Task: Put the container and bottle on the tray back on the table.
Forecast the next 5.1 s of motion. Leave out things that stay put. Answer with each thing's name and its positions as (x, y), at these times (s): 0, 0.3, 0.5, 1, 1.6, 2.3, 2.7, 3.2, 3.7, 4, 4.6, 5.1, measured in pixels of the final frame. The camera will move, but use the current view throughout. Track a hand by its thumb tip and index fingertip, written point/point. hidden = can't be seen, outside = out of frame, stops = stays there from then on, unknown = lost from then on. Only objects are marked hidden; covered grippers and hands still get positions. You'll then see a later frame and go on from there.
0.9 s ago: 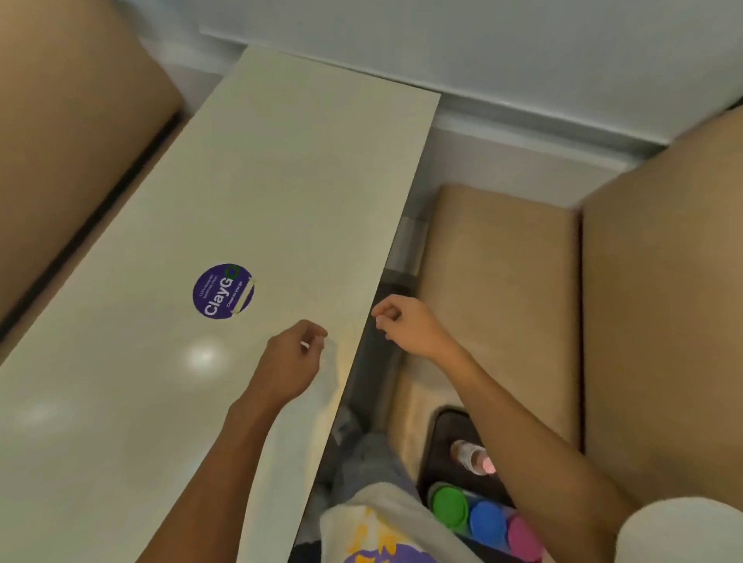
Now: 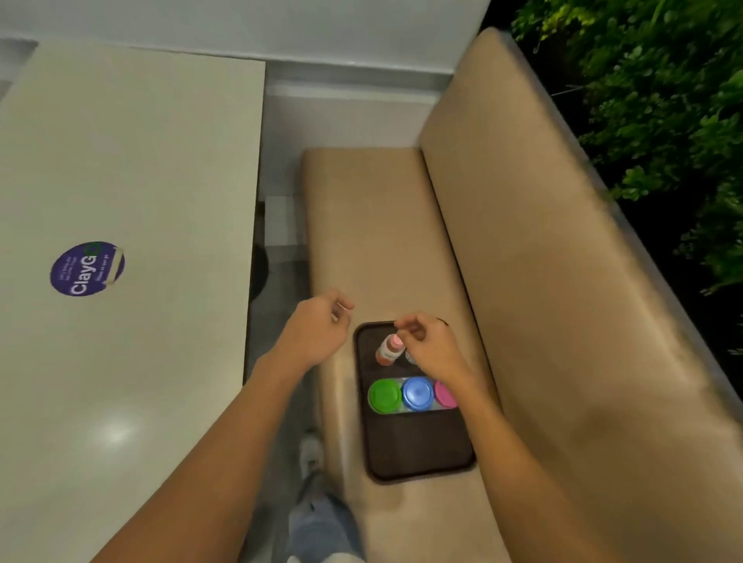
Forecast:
pink-capped drink bottle: (389, 349) (389, 349) (389, 349) (397, 349) (357, 335) (133, 259) (46, 214) (64, 212) (58, 206) (67, 204) stops
white-capped water bottle: (410, 356) (410, 356) (410, 356) (422, 351) (397, 339) (203, 237) (109, 193) (118, 206) (111, 196) stops
left hand: (346, 312)/(351, 310) (395, 334)/(393, 326) (404, 343)/(398, 324) (399, 356)/(397, 332) (372, 346)/(364, 328) (116, 256)/(93, 227) (21, 194)/outside (47, 187)/(16, 174) (43, 182)/(22, 167) (54, 196)/outside (91, 230)/(83, 221) (260, 319)/(262, 301)
right hand: (402, 336)/(395, 331) (434, 351)/(433, 336) (430, 351)/(437, 328) (417, 356)/(427, 334) (391, 345)/(404, 320) (158, 253)/(178, 201) (47, 189)/(71, 151) (73, 197)/(87, 169) (73, 187)/(84, 161) (77, 198)/(97, 156) (159, 220)/(152, 209) (309, 308)/(299, 305)

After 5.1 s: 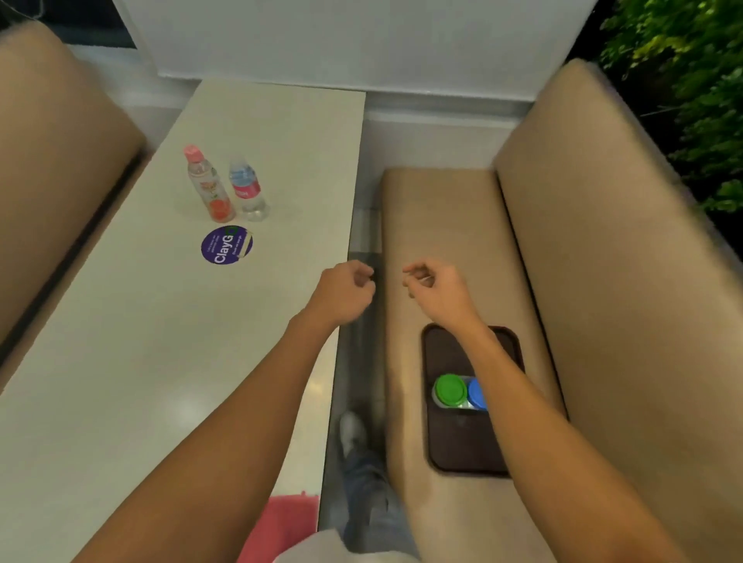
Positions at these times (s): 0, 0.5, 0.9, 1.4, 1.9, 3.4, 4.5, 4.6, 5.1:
container set with green, blue and pink lids: (477, 394) (477, 394) (478, 401) (478, 406) (464, 390) (238, 286) (224, 264) (223, 255) (226, 242)
left hand: (371, 283)/(371, 271) (459, 373)/(458, 363) (469, 391)/(461, 365) (460, 414)/(464, 374) (440, 396)/(448, 359) (198, 298)/(171, 263) (166, 263)/(162, 250) (166, 254)/(163, 241) (172, 236)/(167, 234)
right hand: (408, 281)/(402, 276) (500, 378)/(495, 367) (499, 403)/(506, 371) (497, 412)/(498, 377) (486, 406)/(489, 366) (247, 294)/(252, 251) (256, 248)/(269, 245) (255, 242)/(267, 241) (254, 229)/(269, 229)

